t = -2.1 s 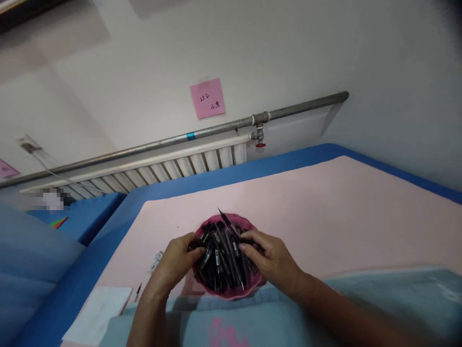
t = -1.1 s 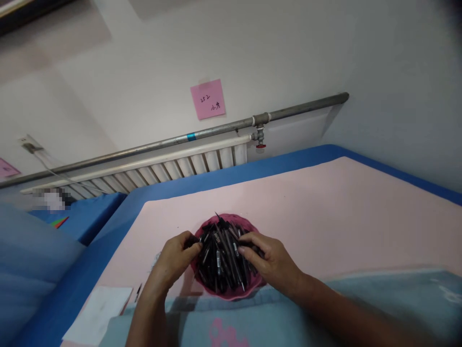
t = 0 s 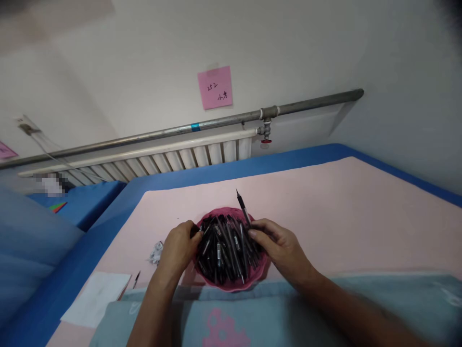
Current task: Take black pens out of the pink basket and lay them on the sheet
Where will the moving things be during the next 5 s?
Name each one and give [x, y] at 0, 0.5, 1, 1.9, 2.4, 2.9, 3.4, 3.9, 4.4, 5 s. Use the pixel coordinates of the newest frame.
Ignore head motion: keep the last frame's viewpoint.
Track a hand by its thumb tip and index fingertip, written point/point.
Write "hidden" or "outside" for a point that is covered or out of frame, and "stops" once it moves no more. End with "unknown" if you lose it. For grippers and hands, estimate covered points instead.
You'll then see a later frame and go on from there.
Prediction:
black gel pen: [246, 215] [253, 210] [251, 212] [250, 212] [247, 213] [228, 234] stops
left hand: [200, 230]/[198, 234] [200, 229]/[197, 234] [228, 247]/[232, 237] [224, 247]/[226, 243] [220, 237]/[221, 234] [207, 222]/[202, 214] [209, 222]/[204, 216] [214, 225]/[211, 216] [218, 224]/[214, 213] [217, 218]/[214, 222]
right hand: [251, 231]/[246, 230] [257, 224]/[253, 223] [256, 225]/[251, 225] [255, 226]/[252, 227] [255, 230]/[250, 230] [246, 249]/[241, 247] stops

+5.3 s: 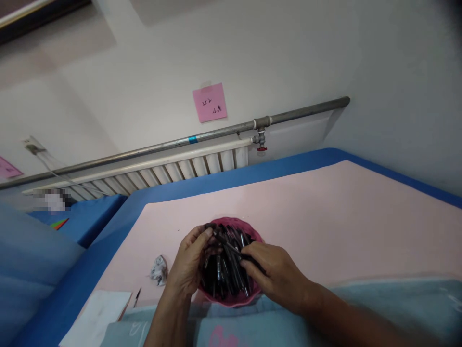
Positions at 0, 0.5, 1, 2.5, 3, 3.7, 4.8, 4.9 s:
black gel pen: [230, 247] [230, 247] [230, 247] [238, 232] [236, 232] [233, 242] [226, 247] [227, 246]
left hand: [214, 230]/[213, 230] [216, 230]/[214, 235] [216, 232]/[214, 234] [208, 251]/[210, 251] [208, 255]/[211, 251] [199, 230]/[196, 228] [216, 237]/[216, 234] [213, 234]/[214, 230]
right hand: [245, 260]/[241, 260] [245, 261]/[241, 261] [245, 260]/[241, 260] [247, 246]/[242, 246] [246, 247]/[242, 248] [243, 254]/[239, 255] [242, 261]/[237, 263] [242, 259]/[237, 260]

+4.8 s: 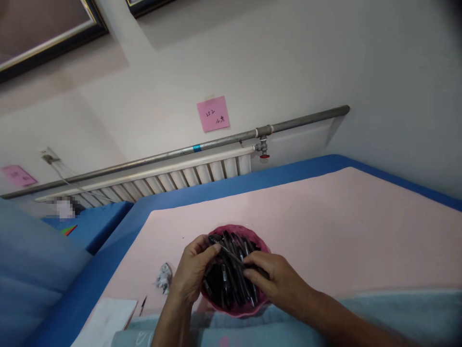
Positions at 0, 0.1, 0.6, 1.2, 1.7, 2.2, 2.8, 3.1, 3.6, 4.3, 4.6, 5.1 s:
black gel pen: [231, 254] [231, 254] [279, 220] [285, 225] [284, 225] [283, 226] [278, 234] stops
left hand: [221, 244]/[221, 241] [218, 242]/[218, 238] [202, 246]/[203, 246] [210, 254]/[210, 253] [206, 244]/[208, 247] [205, 244]/[205, 247] [220, 260]/[217, 265] [219, 259]/[218, 266] [222, 259]/[219, 261] [193, 231]/[194, 229] [198, 230]/[198, 229] [198, 229]/[197, 228]
right hand: [247, 270]/[242, 271] [247, 268]/[242, 268] [286, 228]/[288, 234] [293, 231]/[295, 235] [292, 231]/[294, 235] [292, 232]/[294, 236] [255, 264]/[256, 265] [248, 273]/[250, 268] [247, 272]/[247, 266] [248, 271]/[240, 268] [249, 271]/[240, 269] [248, 271]/[242, 273]

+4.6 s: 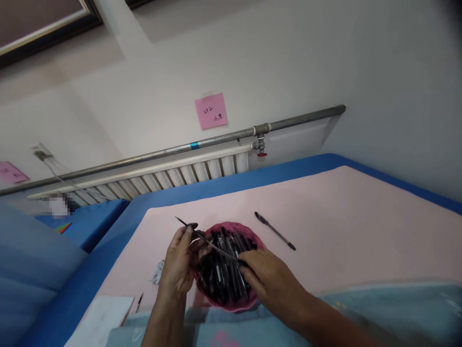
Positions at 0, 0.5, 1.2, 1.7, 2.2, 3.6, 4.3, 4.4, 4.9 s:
black gel pen: [224, 253] [227, 254] [227, 254] [222, 249] [222, 247] [214, 239] [212, 237] [214, 236] [219, 239]
left hand: [195, 227]/[195, 226] [195, 226]/[194, 225] [195, 227]/[195, 226] [207, 231]/[205, 231] [214, 234]/[212, 238] [214, 231]/[216, 225] [219, 237]/[218, 234] [222, 238]/[221, 234] [230, 240]/[227, 234]
right hand: [245, 267]/[237, 265] [244, 267]/[238, 269] [245, 268]/[237, 268] [245, 266]/[238, 265] [245, 264]/[239, 265] [266, 262]/[253, 250] [260, 246]/[261, 250] [256, 249]/[258, 249] [252, 253]/[253, 250]

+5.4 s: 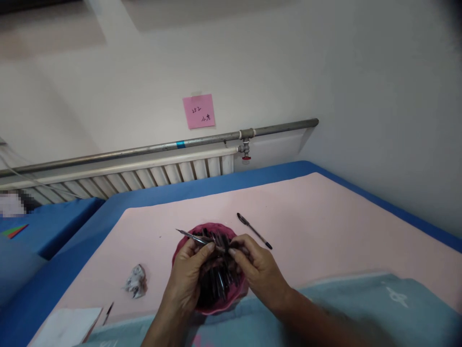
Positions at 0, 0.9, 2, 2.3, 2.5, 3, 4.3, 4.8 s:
black gel pen: [203, 242] [207, 243] [229, 236] [229, 238] [228, 238] [228, 238] [222, 249] [211, 255]
left hand: [215, 242]/[212, 239] [216, 244]/[214, 239] [186, 234]/[187, 241] [182, 244]/[184, 246] [182, 250]/[186, 249] [187, 266]/[194, 263] [190, 241]/[190, 238] [189, 236]/[187, 233]
right hand: [232, 251]/[229, 249] [233, 261]/[224, 249] [234, 251]/[231, 252] [233, 250]/[232, 253] [233, 250]/[232, 253] [232, 251]/[231, 253] [228, 261]/[224, 260] [227, 269]/[219, 270]

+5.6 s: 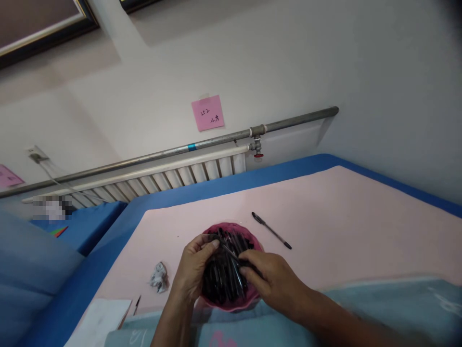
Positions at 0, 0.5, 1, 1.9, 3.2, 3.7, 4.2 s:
black gel pen: [230, 252] [233, 251] [234, 249] [239, 251] [240, 240] stops
left hand: [219, 241]/[217, 240] [227, 245]/[226, 244] [211, 237]/[213, 238] [194, 254]/[198, 254] [215, 271]/[222, 262] [214, 269]/[220, 262] [211, 270]/[217, 265]
right hand: [244, 267]/[238, 268] [244, 265]/[238, 264] [244, 262]/[237, 258] [243, 259]/[238, 258] [245, 252]/[241, 250] stops

